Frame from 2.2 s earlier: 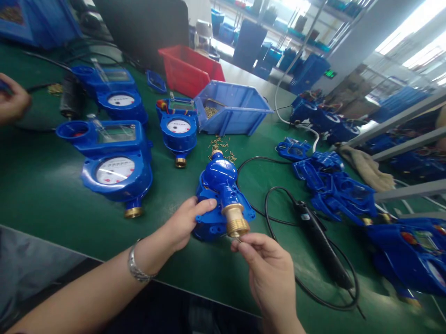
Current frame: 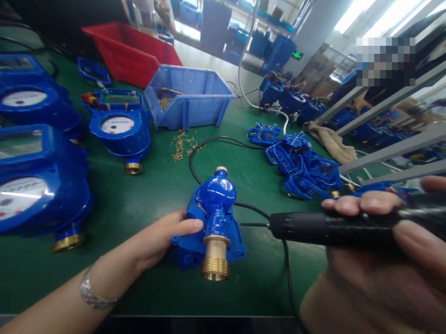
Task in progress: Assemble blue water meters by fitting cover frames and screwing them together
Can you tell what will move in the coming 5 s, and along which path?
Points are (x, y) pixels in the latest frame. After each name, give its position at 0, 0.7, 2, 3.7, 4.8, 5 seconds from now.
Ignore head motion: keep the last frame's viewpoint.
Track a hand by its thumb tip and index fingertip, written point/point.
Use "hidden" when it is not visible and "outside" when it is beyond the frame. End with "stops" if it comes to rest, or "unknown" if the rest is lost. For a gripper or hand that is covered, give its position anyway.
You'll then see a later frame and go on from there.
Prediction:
blue water meter: (213, 223) (210, 213) (212, 236) (201, 246) (215, 243) (208, 235)
black electric screwdriver: hidden (297, 163) (372, 271) (347, 300) hidden hidden
left hand: (207, 223)/(215, 223) (209, 220)/(215, 210) (206, 228)/(212, 219) (205, 229)/(212, 223) (220, 231)/(223, 218) (219, 235)/(223, 213)

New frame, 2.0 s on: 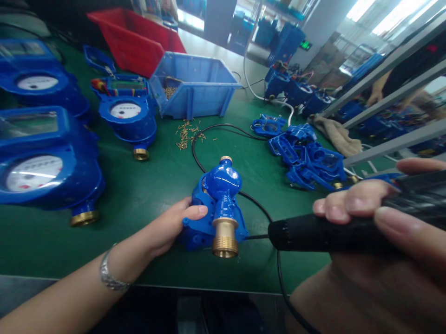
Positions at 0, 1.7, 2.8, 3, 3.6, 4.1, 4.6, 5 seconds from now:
blue water meter: (217, 209) (208, 215) (220, 214) (215, 206) (217, 198) (217, 209) stops
black electric screwdriver: (366, 223) hidden hidden hidden (265, 190) hidden hidden hidden
left hand: (211, 207)/(216, 203) (210, 208)/(216, 205) (224, 210)/(227, 202) (224, 213)/(227, 197) (222, 213)/(221, 199) (185, 156)/(185, 153) (182, 144)/(184, 148) (210, 175)/(208, 180)
right hand: (362, 209)/(427, 161) (269, 280)/(253, 226) unknown

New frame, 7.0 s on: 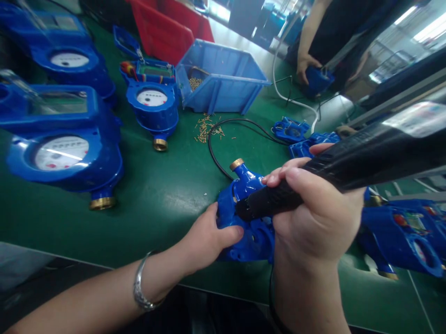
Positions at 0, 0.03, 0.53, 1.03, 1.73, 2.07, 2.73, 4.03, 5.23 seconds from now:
blue water meter: (244, 218) (244, 218) (247, 223) (250, 222) (253, 229) (241, 228) (339, 310) (297, 282) (263, 252)
black electric screwdriver: (341, 167) (339, 167) (366, 153) outside (331, 235) stops
left hand: (244, 228)/(236, 207) (244, 228)/(236, 207) (244, 226)/(236, 207) (230, 219)/(219, 205) (322, 236)/(298, 212) (321, 251)/(286, 219) (274, 236)/(263, 219) (336, 276)/(324, 252) (236, 327)/(247, 317)
right hand: (288, 168)/(319, 149) (287, 168)/(317, 150) (279, 169)/(308, 142) outside (310, 269)/(291, 270) (265, 257)/(261, 218) (292, 236)/(271, 212) (292, 221)/(276, 220) (298, 233)/(273, 216)

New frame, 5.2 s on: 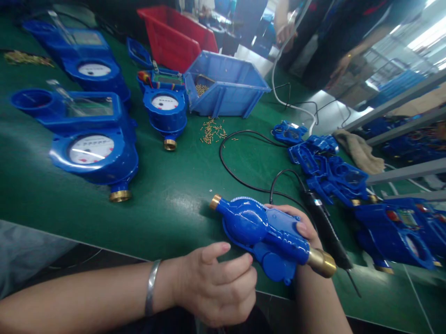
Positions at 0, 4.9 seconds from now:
blue water meter: (266, 237) (237, 199)
left hand: (242, 301)/(252, 295) (248, 185)/(241, 176)
right hand: (296, 222)/(274, 209) (256, 190)/(258, 175)

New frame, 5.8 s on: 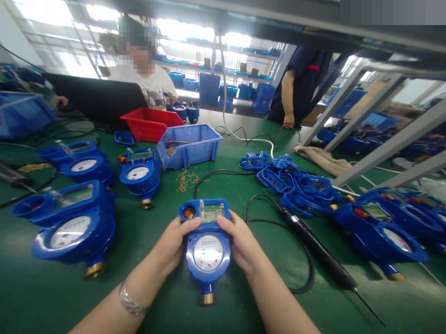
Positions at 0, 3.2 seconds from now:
blue water meter: (206, 241) (179, 227)
right hand: (217, 216)/(216, 204) (168, 207)/(177, 199)

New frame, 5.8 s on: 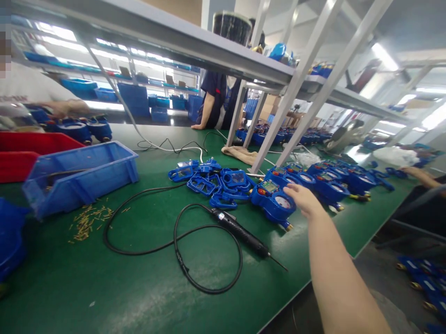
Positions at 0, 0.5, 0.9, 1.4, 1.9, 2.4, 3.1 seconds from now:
blue water meter: (275, 203) (270, 209) (250, 223) (96, 319) (90, 316) (82, 314) (93, 317)
blue cover frame: hidden hidden hidden (192, 199) (192, 199) (176, 184) (149, 212)
right hand: (289, 179)/(287, 178) (274, 202)/(272, 201) (253, 215)/(255, 205) (103, 304)/(139, 259) (189, 194)/(194, 183) (194, 186)/(197, 183) (186, 214)/(192, 207)

